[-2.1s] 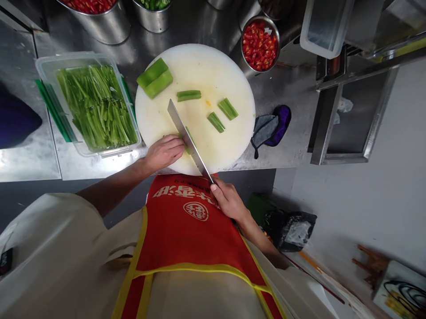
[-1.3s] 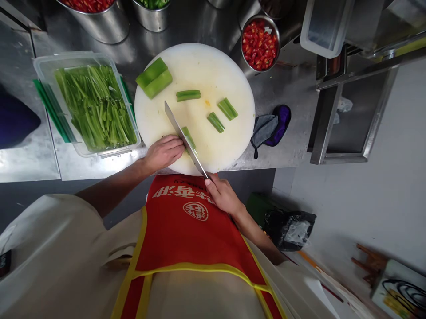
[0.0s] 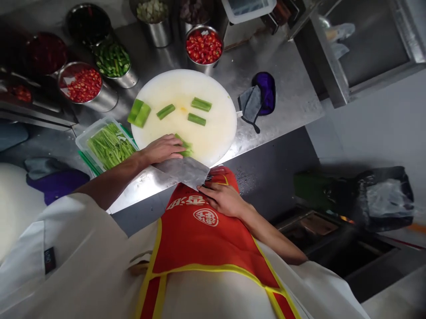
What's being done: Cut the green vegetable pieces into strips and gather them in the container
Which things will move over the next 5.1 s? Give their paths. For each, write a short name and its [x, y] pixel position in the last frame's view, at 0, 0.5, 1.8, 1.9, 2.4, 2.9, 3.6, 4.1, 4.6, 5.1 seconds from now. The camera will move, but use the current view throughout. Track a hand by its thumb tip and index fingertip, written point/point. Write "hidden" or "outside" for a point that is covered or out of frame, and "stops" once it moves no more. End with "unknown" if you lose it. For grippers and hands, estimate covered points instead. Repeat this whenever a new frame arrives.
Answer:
steel cleaver with black handle: [189, 173] [213, 192] [213, 187] [213, 187] [212, 186] [211, 184] stops
left hand: [182, 157]/[185, 152] [177, 148]/[181, 142] [180, 148]/[184, 144] [180, 148]/[185, 144] [180, 146]/[184, 142] [177, 144]/[186, 140] [181, 143]/[183, 144] [181, 152]/[182, 148] [185, 152]/[188, 145] [178, 152]/[178, 143]
right hand: [209, 200]/[196, 187] [239, 228]/[224, 214] [210, 230]/[209, 213] [209, 230]/[209, 213] [208, 229]/[208, 211] [208, 227]/[208, 210] stops

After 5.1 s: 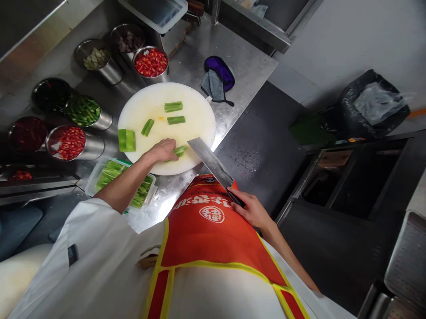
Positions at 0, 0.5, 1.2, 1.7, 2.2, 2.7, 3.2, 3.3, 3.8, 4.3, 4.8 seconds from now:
steel cleaver with black handle: [215, 166] [214, 166] [215, 164] [214, 165] [213, 165] [213, 164] [197, 163] stops
stack of green vegetable slices: [179, 151] [178, 151] [174, 151] [174, 149] [175, 148] [175, 146] [172, 150] [173, 150] [174, 148] [170, 154] [170, 153]
left hand: [177, 158]/[173, 151] [175, 156]/[175, 154] [174, 155]/[173, 153] [172, 153]/[171, 148] [170, 157]/[172, 151] [173, 152]/[171, 142] [172, 154]/[172, 146] [172, 153]/[172, 147] [175, 155]/[178, 147] [170, 162]/[165, 157] [168, 161]/[165, 158]
right hand: [232, 202]/[224, 189] [232, 202]/[224, 189] [231, 201]/[224, 188] [231, 200]/[224, 187] [231, 199]/[223, 186] [228, 200]/[223, 184] [214, 195]/[208, 179] [213, 196]/[208, 181] [212, 197]/[206, 181] [212, 196]/[207, 180] [215, 196]/[209, 180]

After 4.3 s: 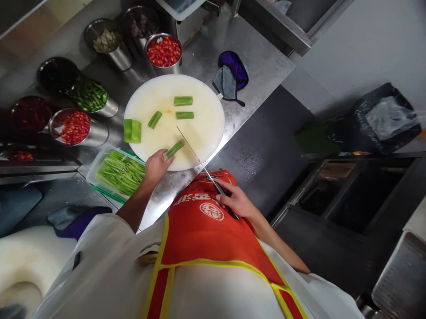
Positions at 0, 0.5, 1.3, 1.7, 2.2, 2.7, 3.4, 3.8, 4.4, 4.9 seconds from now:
steel cleaver with black handle: [200, 163] [201, 165] [212, 160] [211, 159] [216, 157] [233, 125] [228, 89] [219, 90] [214, 93] [212, 92]
stack of green vegetable slices: [175, 149] [174, 148] [162, 110] [154, 102] [151, 106] stops
stack of green vegetable slices: [185, 115] [185, 115] [185, 115] [185, 115] [185, 115] [186, 116] [180, 116] [177, 127] [161, 140] [161, 140]
left hand: [173, 157]/[168, 151] [171, 156]/[169, 152] [161, 116]/[160, 110] [154, 111]/[149, 101] [139, 126]/[127, 116] [184, 115]/[178, 109] [191, 112]/[170, 109] [182, 129]/[174, 128] [191, 105]/[173, 104] [190, 103]/[174, 104]
right hand: [215, 197]/[210, 179] [218, 197]/[212, 180] [224, 193]/[220, 177] [222, 194]/[218, 178] [232, 191]/[226, 178] [252, 153]/[249, 149] [260, 103]/[252, 103] [252, 102]/[249, 101] [246, 104]/[242, 104] [245, 101]/[236, 103]

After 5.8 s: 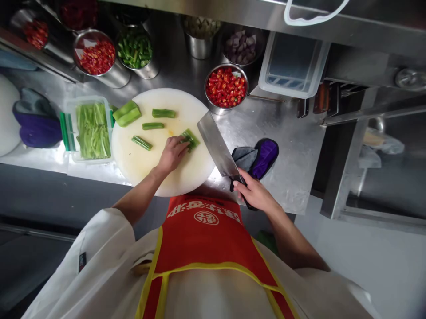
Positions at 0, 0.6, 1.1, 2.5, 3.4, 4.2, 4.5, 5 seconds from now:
steel cleaver with black handle: [219, 151] [218, 152] [216, 149] [202, 145] [200, 143] [199, 146] [198, 146] [197, 150]
stack of green vegetable slices: [189, 140] [188, 140] [190, 140] [189, 148] [187, 148] stops
left hand: [186, 149]/[189, 143] [195, 154]/[199, 141] [191, 155]/[196, 141] [186, 146]/[195, 143] [187, 145]/[193, 145] [186, 147]/[192, 147] stops
right hand: [234, 184]/[232, 170] [235, 180]/[228, 169] [234, 178]/[228, 169] [223, 170]/[222, 167] [221, 169]/[221, 167] [219, 172]/[219, 171] stops

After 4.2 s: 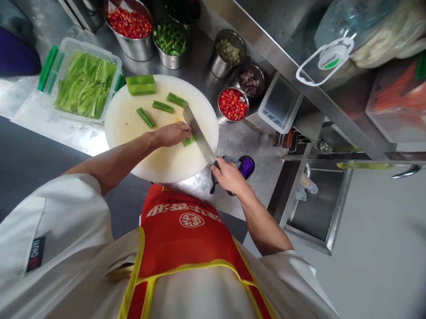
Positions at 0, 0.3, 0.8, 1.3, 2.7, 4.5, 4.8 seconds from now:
steel cleaver with black handle: [201, 139] [199, 139] [199, 142] [198, 142] [194, 145] stops
stack of green vegetable slices: [188, 139] [188, 138] [188, 138] [188, 138] [193, 134] stops
left hand: [186, 138]/[190, 140] [188, 138]/[187, 141] [185, 139]/[188, 142] [186, 139]/[188, 141] [186, 143]/[187, 143] [183, 142]/[184, 144] [182, 142]/[182, 145]
right hand: [212, 167]/[212, 167] [210, 168]/[209, 167] [210, 169]/[210, 168] [209, 170]/[208, 169] [204, 172]/[204, 171] stops

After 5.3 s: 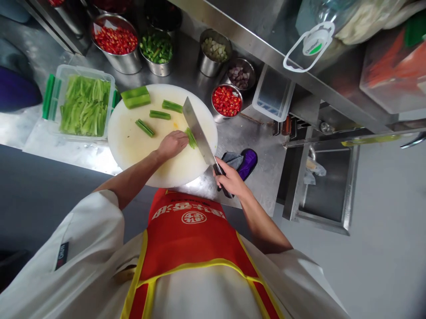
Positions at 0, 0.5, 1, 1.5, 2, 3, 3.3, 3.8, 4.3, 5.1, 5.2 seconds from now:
steel cleaver with black handle: [202, 139] [198, 156] [183, 160] [191, 159] [199, 154] [193, 158] [191, 156] [188, 154] stops
stack of green vegetable slices: [145, 128] [145, 128] [145, 128] [151, 135] [171, 148] stops
left hand: [188, 142]/[188, 145] [190, 141]/[187, 143] [154, 103]/[148, 103] [159, 141]/[154, 129] [177, 157]/[178, 140] [163, 147]/[171, 145] [166, 149]/[176, 148] stops
right hand: [217, 177]/[208, 160] [207, 185]/[196, 169] [208, 200]/[196, 181] [210, 200]/[201, 177] [213, 199]/[206, 175] [210, 198]/[201, 176] [204, 184]/[199, 174] [201, 180]/[198, 174] [199, 178]/[196, 175] stops

